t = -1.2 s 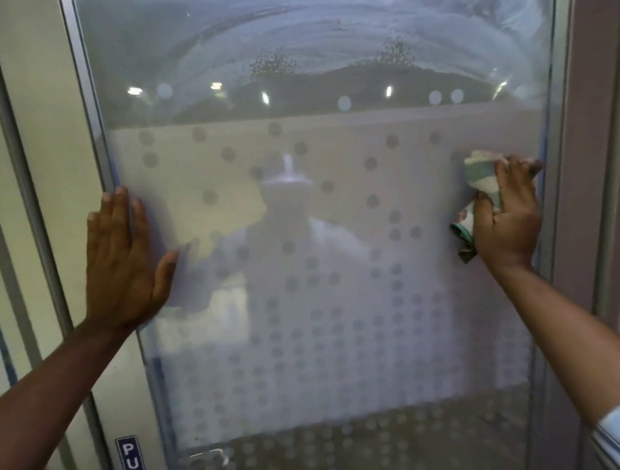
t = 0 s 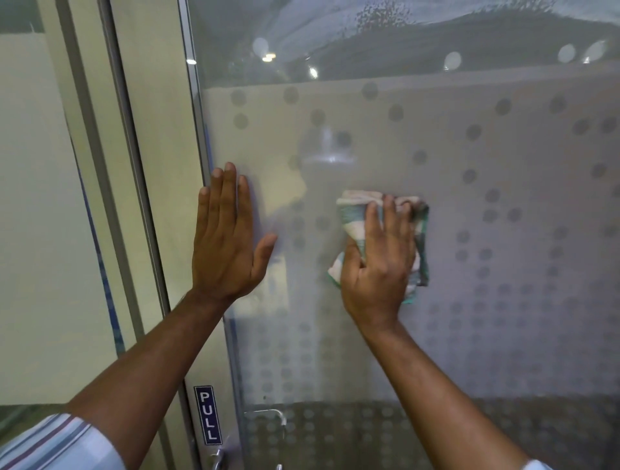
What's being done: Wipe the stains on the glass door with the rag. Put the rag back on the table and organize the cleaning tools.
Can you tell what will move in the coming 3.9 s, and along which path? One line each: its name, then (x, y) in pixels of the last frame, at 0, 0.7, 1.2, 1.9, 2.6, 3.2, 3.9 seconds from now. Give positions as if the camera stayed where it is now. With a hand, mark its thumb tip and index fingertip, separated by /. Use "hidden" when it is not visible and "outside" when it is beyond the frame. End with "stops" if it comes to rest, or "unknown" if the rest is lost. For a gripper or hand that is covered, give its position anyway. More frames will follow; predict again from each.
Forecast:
green and white striped rag: (380, 242) (309, 263) (214, 402) outside hidden hidden hidden
left hand: (270, 226)/(237, 177) (224, 270)/(206, 228) (198, 433)/(204, 383) outside unknown
right hand: (359, 241)/(378, 210) (299, 276)/(298, 233) (215, 416)/(215, 374) outside unknown

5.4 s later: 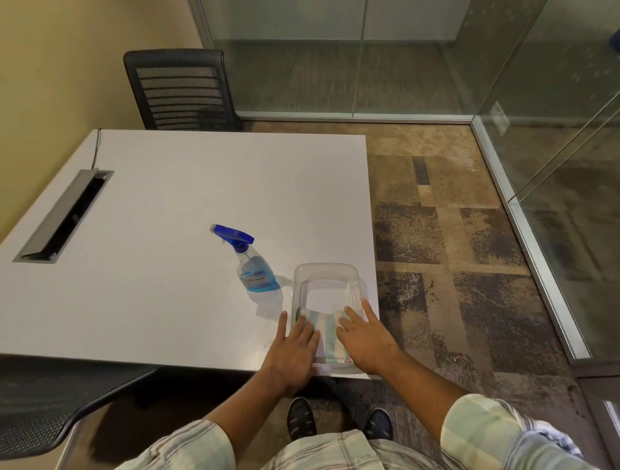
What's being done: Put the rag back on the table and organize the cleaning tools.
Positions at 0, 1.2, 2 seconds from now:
blue spray bottle: (252, 264) (252, 269) (313, 245)
left hand: (328, 360)/(321, 323) (250, 275)/(246, 261) (313, 256)/(309, 237)
right hand: (351, 340)/(338, 323) (244, 268)/(245, 251) (310, 239)/(312, 225)

